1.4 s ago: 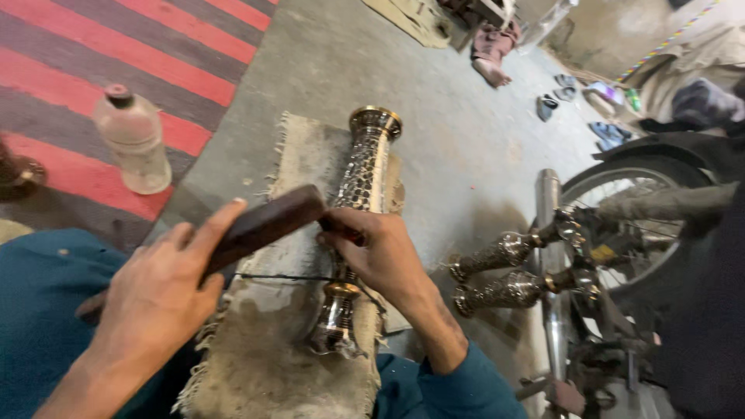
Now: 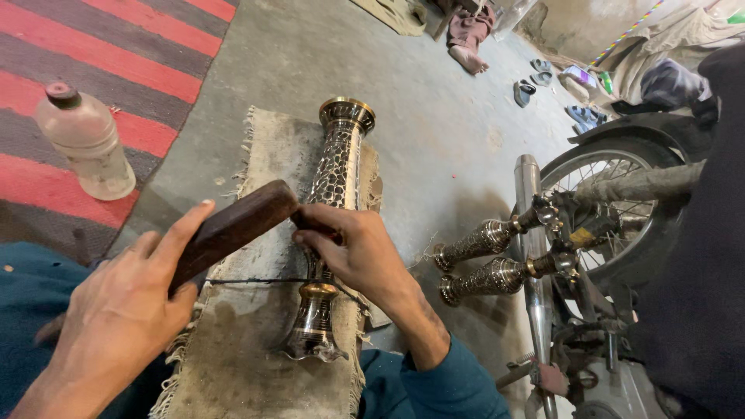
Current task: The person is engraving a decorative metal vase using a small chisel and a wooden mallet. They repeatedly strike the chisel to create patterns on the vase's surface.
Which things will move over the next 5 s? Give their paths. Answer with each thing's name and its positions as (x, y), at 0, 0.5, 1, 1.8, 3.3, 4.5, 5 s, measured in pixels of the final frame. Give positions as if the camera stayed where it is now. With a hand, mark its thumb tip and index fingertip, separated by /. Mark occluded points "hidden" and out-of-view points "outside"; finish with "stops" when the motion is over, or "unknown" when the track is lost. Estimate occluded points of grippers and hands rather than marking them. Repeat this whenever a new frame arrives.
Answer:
dark wooden mallet stick: (186, 256) (169, 252) (156, 245) (137, 233) (136, 200) (132, 184) (152, 178)
small metal chisel: (300, 220) (290, 222) (280, 219) (275, 217) hidden (266, 221) (268, 225)
left hand: (193, 287)/(198, 199) (173, 287)/(180, 198) (165, 275)/(167, 188) (130, 266)/(162, 182) (110, 234)/(172, 156) (103, 218)/(170, 145) (126, 210)/(196, 142)
right hand: (300, 237)/(296, 214) (291, 239)/(289, 221) (281, 236)/(276, 212) (274, 233)/(266, 209) (264, 236)/(261, 211) (263, 234)/(261, 217) (262, 236)/(262, 221)

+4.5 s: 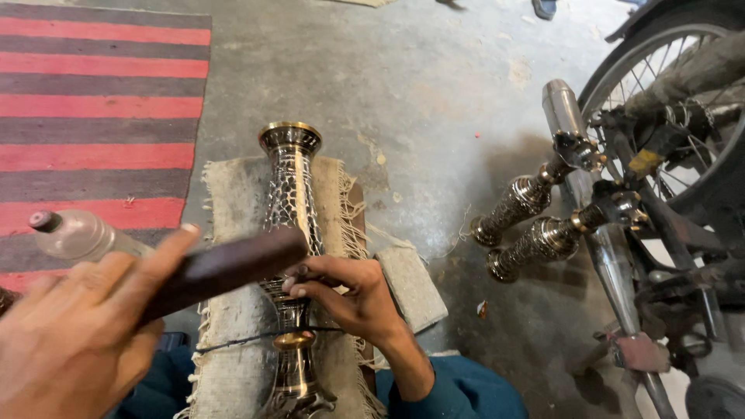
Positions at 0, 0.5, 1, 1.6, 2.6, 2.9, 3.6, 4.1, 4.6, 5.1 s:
dark wooden mallet stick: (157, 291) (165, 286) (148, 287) (162, 358) (191, 350) (207, 323) (192, 309) (179, 304) (176, 295) (168, 288)
small metal chisel: (298, 275) (302, 277) (331, 265) (392, 269) (288, 254) (293, 246) (299, 249) (294, 245) stops
engraved black and brass vase: (291, 258) (291, 258) (291, 258) (291, 254) (295, 232) stops
left hand: (153, 321)/(182, 235) (164, 313)/(199, 227) (139, 325)/(165, 246) (372, 405)/(383, 372) (212, 368)/(204, 330) (232, 363)/(207, 317) (223, 330)/(215, 255) (218, 324)/(199, 253) (212, 316)/(193, 246) (210, 308)/(180, 232)
right hand: (299, 289)/(292, 273) (300, 290)/(294, 276) (331, 270)/(331, 256) (390, 271)/(391, 255) (294, 267)/(286, 244) (298, 262)/(294, 238) (304, 257)/(289, 243) (303, 257)/(289, 238) (305, 255)/(290, 235) (307, 253)/(294, 231)

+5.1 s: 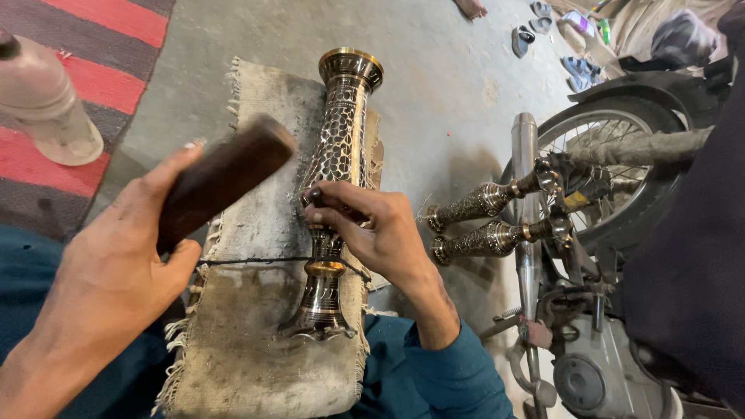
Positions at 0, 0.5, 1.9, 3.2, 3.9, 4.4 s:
dark wooden mallet stick: (180, 212) (191, 217) (193, 192) (212, 176) (210, 175) (121, 250)
small metal chisel: (314, 197) (315, 199) hidden hidden (320, 216) (387, 226)
left hand: (193, 243)/(184, 144) (183, 249)/(207, 162) (164, 219)/(229, 142) (169, 200)/(245, 133) (168, 191)/(243, 137) (157, 270)/(156, 197)
right hand: (322, 210)/(314, 184) (321, 213)/(314, 187) (315, 218)/(311, 195) (314, 222)/(313, 206) (315, 227)/(318, 207) (389, 224)/(392, 211)

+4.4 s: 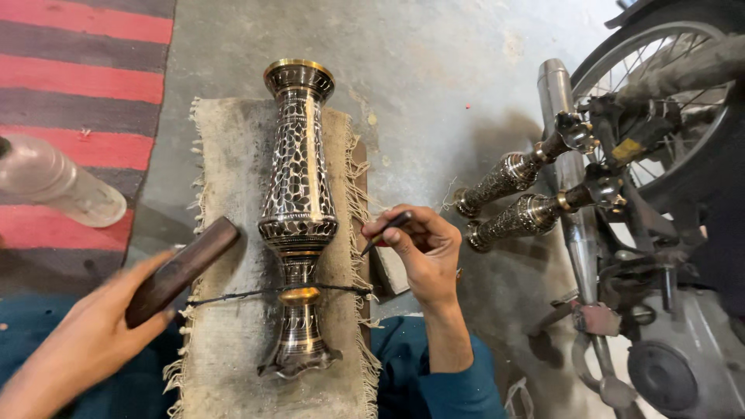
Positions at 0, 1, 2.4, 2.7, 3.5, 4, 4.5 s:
dark wooden mallet stick: (140, 303) (129, 319) (170, 285) (173, 282) (175, 277) (162, 269) (158, 264)
small metal chisel: (385, 232) (286, 224) (286, 223) (283, 218) (283, 221) (290, 221) (292, 219)
left hand: (182, 311)/(171, 245) (274, 327)/(264, 306) (189, 309)/(176, 229) (192, 307)/(167, 226) (191, 303)/(177, 220) (176, 291)/(179, 208) (174, 288)/(165, 206)
right hand: (387, 229)/(388, 216) (292, 244)/(283, 218) (288, 239)/(278, 211) (292, 234)/(278, 209) (289, 235)/(278, 214) (297, 235)/(282, 212) (302, 232)/(288, 208)

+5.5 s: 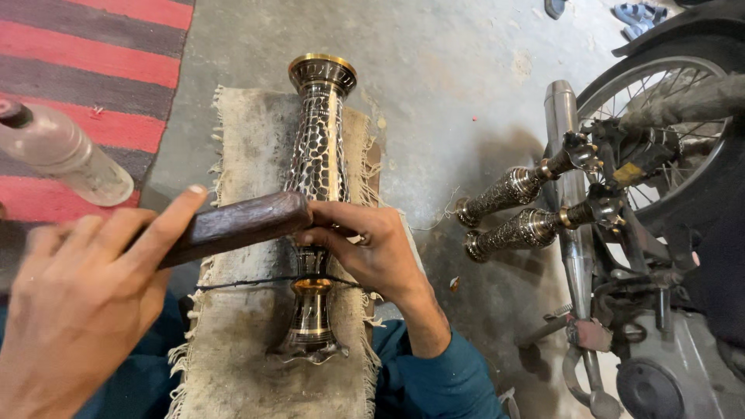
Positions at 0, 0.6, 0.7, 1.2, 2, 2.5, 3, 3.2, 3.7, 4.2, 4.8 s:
dark wooden mallet stick: (163, 241) (155, 231) (163, 233) (164, 228) (183, 223) (185, 212) (203, 202) (216, 205) (128, 262) (158, 301) (158, 301)
small metal chisel: hidden (308, 220) (308, 228) hidden hidden hidden (324, 236) (340, 234) (377, 228) (397, 227) (336, 215)
left hand: (158, 270)/(190, 197) (176, 257)/(157, 161) (162, 263)/(190, 181) (157, 259)/(197, 178) (160, 245)/(223, 170) (163, 232)/(227, 164) (166, 220)/(243, 155) (197, 207)/(261, 162) (129, 299)/(141, 221) (365, 369)/(367, 344) (343, 353)/(343, 333)
right hand: (309, 236)/(301, 210) (308, 237)/(305, 213) (309, 237)/(303, 212) (309, 241)/(304, 217) (314, 242)/(310, 228) (316, 243)/(315, 226) (319, 245)/(316, 232) (321, 248)/(322, 235) (381, 228)/(383, 214) (400, 228)/(405, 213) (339, 231)/(332, 208)

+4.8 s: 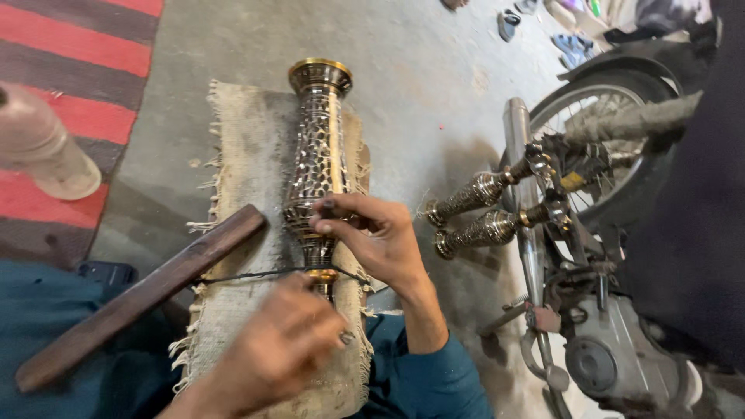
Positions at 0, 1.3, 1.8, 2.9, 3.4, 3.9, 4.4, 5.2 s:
dark wooden mallet stick: (142, 299) (166, 240) (184, 229) (198, 217) (198, 212) (208, 204) (217, 205) (237, 189)
left hand: (330, 345)/(332, 325) (178, 262)/(196, 180) (191, 255)/(198, 166) (200, 245)/(219, 161) (189, 235)/(226, 161) (194, 223)/(233, 151) (185, 223)/(252, 156) (199, 222)/(267, 140)
right hand: (326, 227)/(321, 204) (317, 218)/(309, 191) (318, 218)/(312, 197) (324, 224)/(322, 199) (322, 224)/(317, 204) (322, 226)/(320, 208) (322, 230)/(318, 216) (326, 231)/(326, 216)

